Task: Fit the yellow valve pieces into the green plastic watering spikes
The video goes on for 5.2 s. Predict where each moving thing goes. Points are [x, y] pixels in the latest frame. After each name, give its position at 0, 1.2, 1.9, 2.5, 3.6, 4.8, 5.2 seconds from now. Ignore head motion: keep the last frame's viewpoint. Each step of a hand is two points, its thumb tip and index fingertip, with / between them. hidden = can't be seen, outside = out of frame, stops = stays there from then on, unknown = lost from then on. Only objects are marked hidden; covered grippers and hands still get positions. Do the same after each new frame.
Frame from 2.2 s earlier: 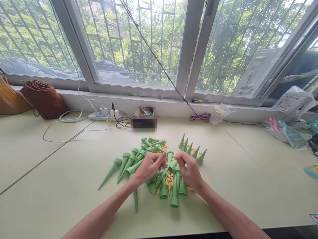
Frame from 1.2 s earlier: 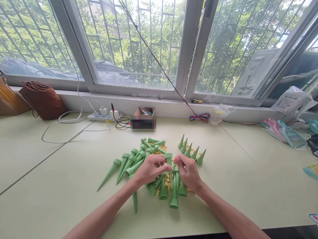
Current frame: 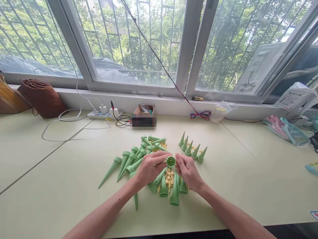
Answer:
green plastic watering spike: [170, 163] [171, 154] [169, 158] [168, 160] [166, 165] stops
left hand: [168, 161]/[175, 159] [168, 157]/[169, 158] [170, 159]/[167, 162] [170, 158]/[169, 163] [170, 156]/[168, 165] [170, 158]/[166, 170] [170, 157]/[166, 170]
right hand: [176, 155]/[179, 168] [175, 154]/[176, 164] [173, 157]/[175, 165] [174, 159]/[177, 167] [168, 163]/[172, 166] [169, 164]/[177, 170] [169, 164]/[176, 170]

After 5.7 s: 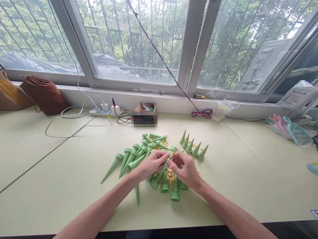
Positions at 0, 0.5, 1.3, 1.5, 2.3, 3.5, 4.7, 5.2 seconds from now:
green plastic watering spike: [167, 163] [167, 158] [162, 153] stops
left hand: [171, 153]/[166, 165] [170, 151]/[169, 158] [163, 144]/[161, 138] [162, 143]/[160, 139] [163, 143]/[161, 141] stops
right hand: [169, 161]/[173, 165] [169, 161]/[173, 163] [179, 149]/[178, 149] [177, 152]/[175, 152] [175, 155]/[173, 159] [174, 153]/[175, 162] stops

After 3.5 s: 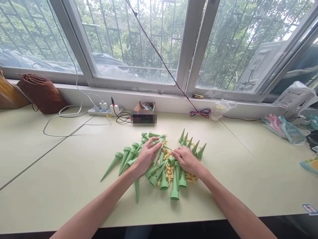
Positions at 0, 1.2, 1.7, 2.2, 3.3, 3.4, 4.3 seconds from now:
left hand: [162, 142]/[161, 140] [163, 143]/[162, 141] [163, 143]/[162, 141] [164, 143]/[162, 142] [167, 147]/[164, 142] stops
right hand: [173, 152]/[174, 160] [171, 153]/[173, 161] [173, 153]/[175, 160] [173, 151]/[172, 156] [179, 147]/[178, 148] stops

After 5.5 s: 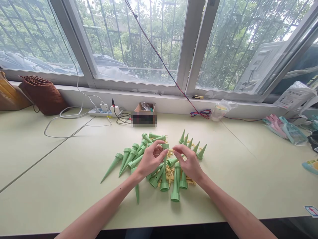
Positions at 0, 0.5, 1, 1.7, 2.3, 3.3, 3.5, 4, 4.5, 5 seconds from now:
left hand: [168, 151]/[167, 146] [169, 151]/[168, 146] [170, 154]/[168, 145] stops

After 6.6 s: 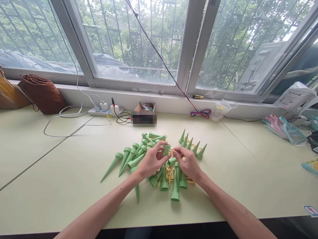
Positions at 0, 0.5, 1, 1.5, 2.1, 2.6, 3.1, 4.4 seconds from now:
right hand: [174, 152]/[171, 153] [174, 152]/[172, 154] [173, 152]/[173, 155] [174, 152]/[174, 158] [174, 152]/[175, 158] [175, 152]/[176, 160] [174, 153]/[173, 156] [175, 152]/[176, 159]

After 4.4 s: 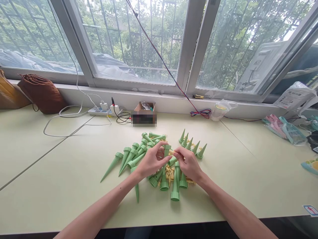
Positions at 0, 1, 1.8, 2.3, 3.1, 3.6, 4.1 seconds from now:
left hand: [171, 156]/[170, 148] [173, 157]/[170, 148] [172, 157]/[170, 149] [171, 158]/[171, 148] [169, 148]/[174, 145] [167, 147]/[168, 143] [167, 145]/[163, 146]
right hand: [175, 152]/[176, 159] [177, 150]/[179, 158] [175, 152]/[176, 160] [175, 152]/[176, 160] [173, 156]/[171, 159] [172, 160]/[171, 157] [169, 162]/[166, 157]

